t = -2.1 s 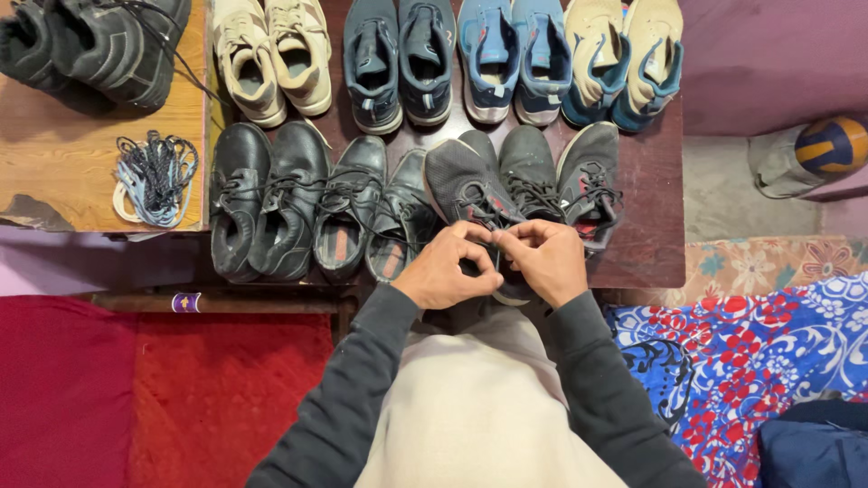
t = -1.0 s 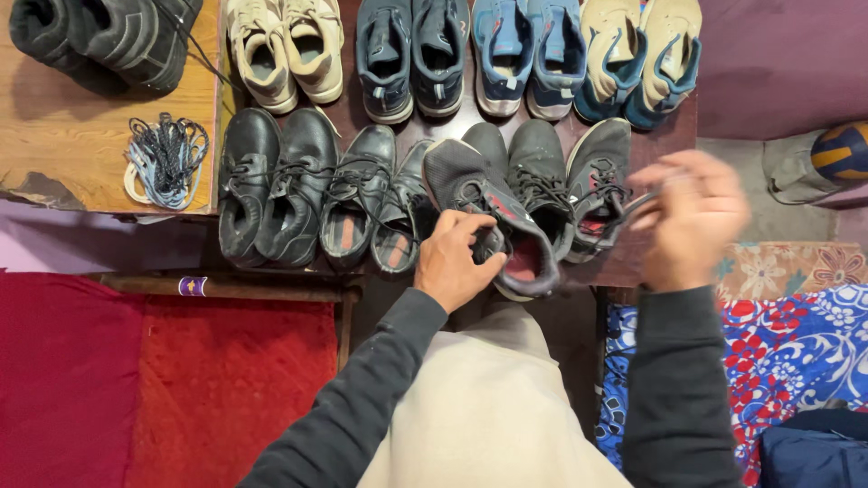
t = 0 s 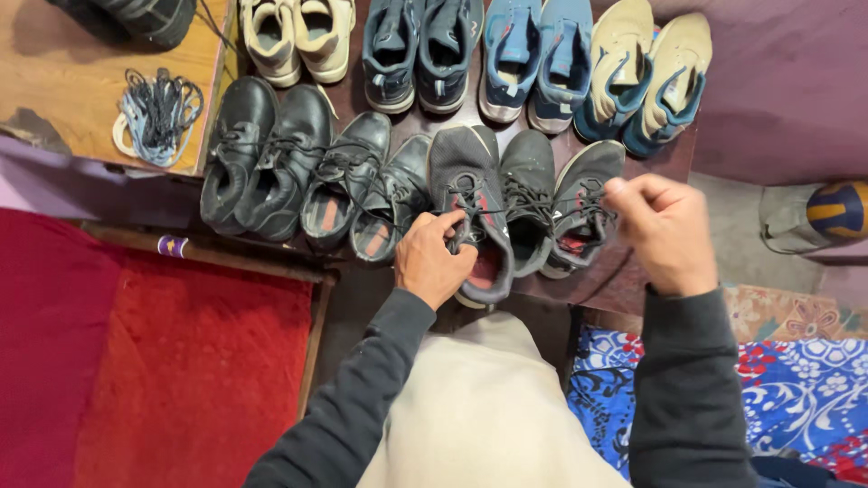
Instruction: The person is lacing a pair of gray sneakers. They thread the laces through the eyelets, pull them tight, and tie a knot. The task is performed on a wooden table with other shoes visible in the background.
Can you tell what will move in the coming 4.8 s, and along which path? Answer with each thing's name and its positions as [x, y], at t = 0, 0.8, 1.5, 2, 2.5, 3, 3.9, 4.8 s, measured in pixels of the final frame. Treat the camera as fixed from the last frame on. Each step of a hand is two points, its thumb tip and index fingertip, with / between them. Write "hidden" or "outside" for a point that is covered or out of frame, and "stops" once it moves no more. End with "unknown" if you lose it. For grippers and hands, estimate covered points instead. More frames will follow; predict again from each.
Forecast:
black shoelace: [509, 210] [480, 200] [472, 199] [459, 202] [464, 197] [451, 200] [460, 197] [460, 204]
left hand: [468, 246]/[462, 215] [471, 237]/[472, 218] [466, 224]/[468, 214] [441, 205]/[441, 207] [463, 214]/[463, 204] [423, 189]/[415, 181] [449, 215]/[454, 199] [436, 212]/[449, 205]
right hand: [612, 188]/[609, 211] [495, 239]/[504, 212] [480, 244]/[490, 205] [479, 239]/[485, 198] [473, 240]/[485, 199] [474, 243]/[486, 201] stops

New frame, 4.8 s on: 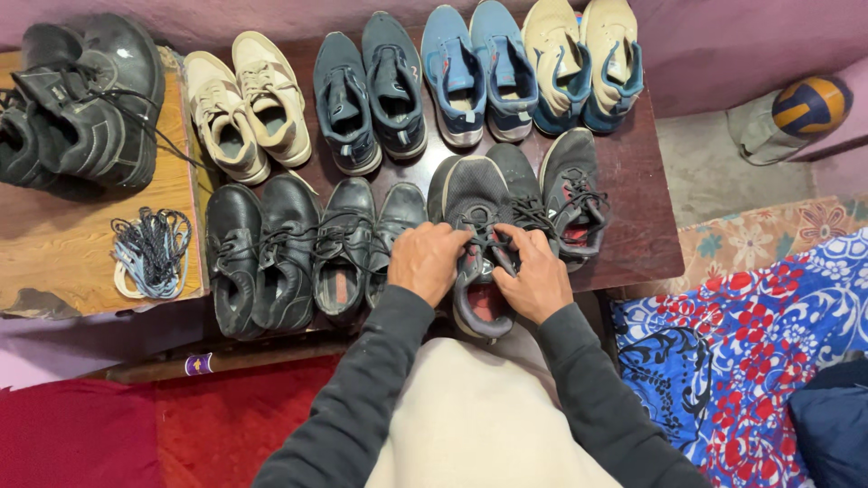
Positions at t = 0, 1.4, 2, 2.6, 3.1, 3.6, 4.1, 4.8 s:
gray sneaker with red lining: [479, 244] [483, 241] [486, 236] [485, 235] [497, 233] [501, 221] [529, 217] [513, 206]
black shoelace: [476, 230] [459, 241] [482, 224] [482, 221] [494, 221] [494, 208] [527, 209] [530, 196]
left hand: [457, 246]/[467, 235] [405, 212]/[402, 214] [493, 265]/[483, 246] [482, 257]/[470, 238] [495, 259]/[484, 251] [481, 245]/[468, 243] [527, 246]/[513, 238] [498, 226]/[484, 226]
right hand: [499, 266]/[500, 225] [502, 262]/[504, 222] [502, 259]/[505, 220] [504, 266]/[504, 227] [499, 252]/[488, 225] [536, 220]/[530, 211] [548, 242]/[542, 221] [600, 171]/[610, 171]

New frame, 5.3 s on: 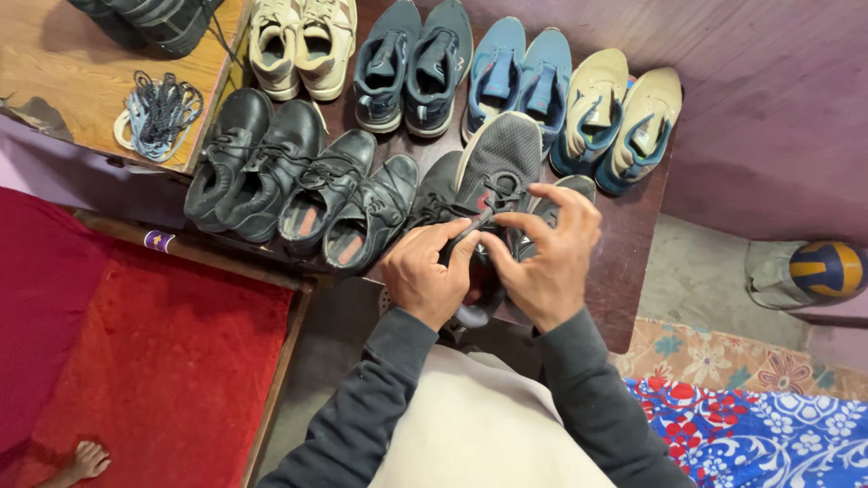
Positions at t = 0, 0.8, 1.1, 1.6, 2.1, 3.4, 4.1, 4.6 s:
gray sneaker with red lining: [491, 207] [453, 190] [477, 202] [469, 218] [480, 237] [511, 225] [484, 221] [478, 230]
black shoelace: [498, 198] [454, 170] [483, 182] [464, 201] [473, 205] [476, 209] [474, 194] [469, 202]
left hand: [474, 233]/[466, 222] [426, 207]/[418, 200] [466, 225]/[458, 216] [472, 241]/[476, 229] [479, 231]/[465, 227] [419, 195]/[421, 204] [488, 229]/[484, 210] [445, 207]/[433, 210]
right hand: [488, 237]/[502, 223] [642, 211]/[654, 204] [523, 234]/[522, 226] [498, 240]/[500, 230] [498, 242]/[502, 238] [551, 224]/[556, 218] [504, 239]/[507, 226] [515, 233]/[521, 222]

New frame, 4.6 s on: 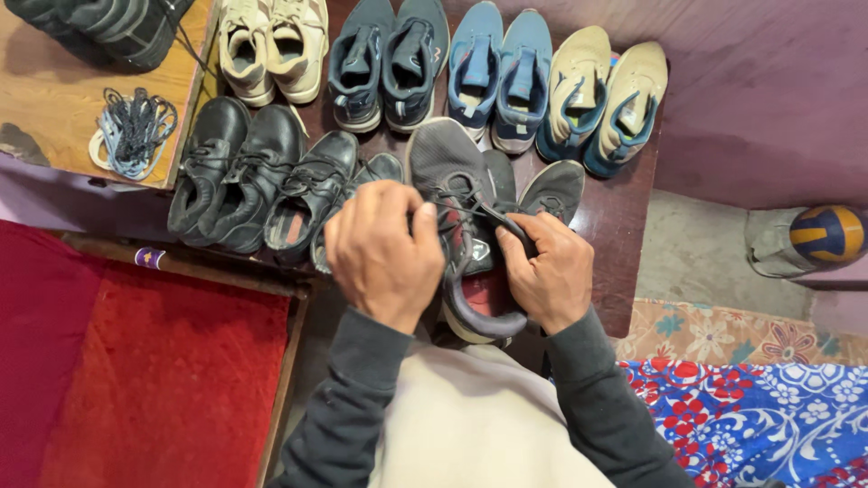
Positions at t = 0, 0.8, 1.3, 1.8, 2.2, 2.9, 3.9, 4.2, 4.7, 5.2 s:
gray sneaker with red lining: [465, 226] [481, 213] [504, 211] [501, 211] [483, 207] [475, 222] [404, 200] [350, 183] [391, 191] [400, 198]
black shoelace: [453, 199] [473, 194] [486, 198] [496, 187] [483, 186] [466, 209] [411, 192] [390, 186] [402, 182] [440, 208]
left hand: [429, 206]/[416, 210] [494, 233]/[479, 220] [448, 222]/[446, 219] [489, 236]/[453, 203] [462, 237]/[452, 212] [431, 223]/[426, 210] [376, 221]/[370, 202] [316, 188]/[310, 178] [359, 213]/[352, 195] [361, 208]/[358, 195]
right hand: [503, 227]/[508, 215] [511, 239]/[514, 222] [551, 216]/[552, 203] [539, 227]/[543, 209] [501, 243]/[509, 221] [463, 235]/[468, 199] [398, 219]/[408, 208] [465, 208]/[476, 210] [387, 219]/[400, 206] [491, 225]/[498, 238]

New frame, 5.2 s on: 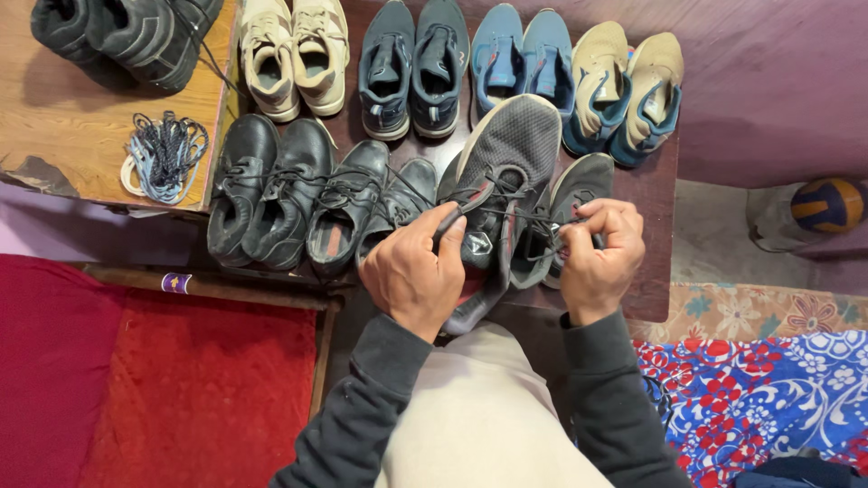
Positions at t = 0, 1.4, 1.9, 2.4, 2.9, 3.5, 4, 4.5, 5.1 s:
gray sneaker with red lining: [496, 206] [472, 211] [478, 207] [460, 200] [465, 195] [460, 218] [466, 250] [476, 255] [488, 207]
black shoelace: [517, 213] [497, 224] [477, 194] [480, 213] [473, 176] [449, 188] [458, 225] [460, 229] [484, 180]
left hand: [459, 219]/[450, 207] [449, 234]/[435, 225] [460, 237]/[445, 224] [438, 222]/[421, 217] [450, 224]/[433, 215] [465, 230]/[455, 200] [460, 231]/[447, 229] [468, 239]/[464, 235] [476, 249]/[458, 208]
right hand: [571, 225]/[580, 238] [578, 238]/[574, 248] [473, 231]/[480, 217] [536, 258]/[545, 250] [492, 234]/[512, 215] [490, 228]/[493, 213] [484, 249]/[483, 231] [509, 242]/[510, 228] [527, 226]/[533, 207]

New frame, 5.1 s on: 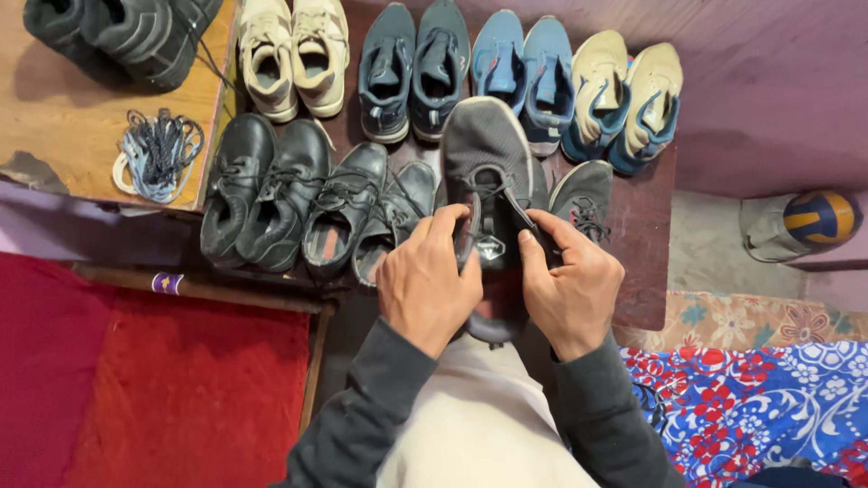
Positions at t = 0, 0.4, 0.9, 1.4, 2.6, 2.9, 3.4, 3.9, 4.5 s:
gray sneaker with red lining: [490, 214] [528, 217] [558, 227] [570, 224] [586, 237] [575, 243] [552, 230] [565, 234] [518, 217]
black shoelace: [486, 187] [540, 195] [559, 206] [581, 202] [579, 212] [576, 217] [584, 208] [559, 210] [551, 213]
left hand: [476, 255]/[459, 214] [513, 235]/[500, 218] [550, 234]/[536, 228] [545, 230]/[538, 210] [566, 250]/[561, 226] [550, 241]/[541, 226] [520, 223]/[508, 210] [550, 240]/[538, 229] [494, 225]/[481, 202]
right hand: [528, 233]/[534, 214] [542, 228]/[565, 208] [570, 224]/[570, 176] [621, 193]/[613, 179] [587, 243]/[606, 224] [582, 237]/[597, 229] [675, 201]/[687, 209] [565, 229]/[579, 217] [619, 230]/[624, 233]

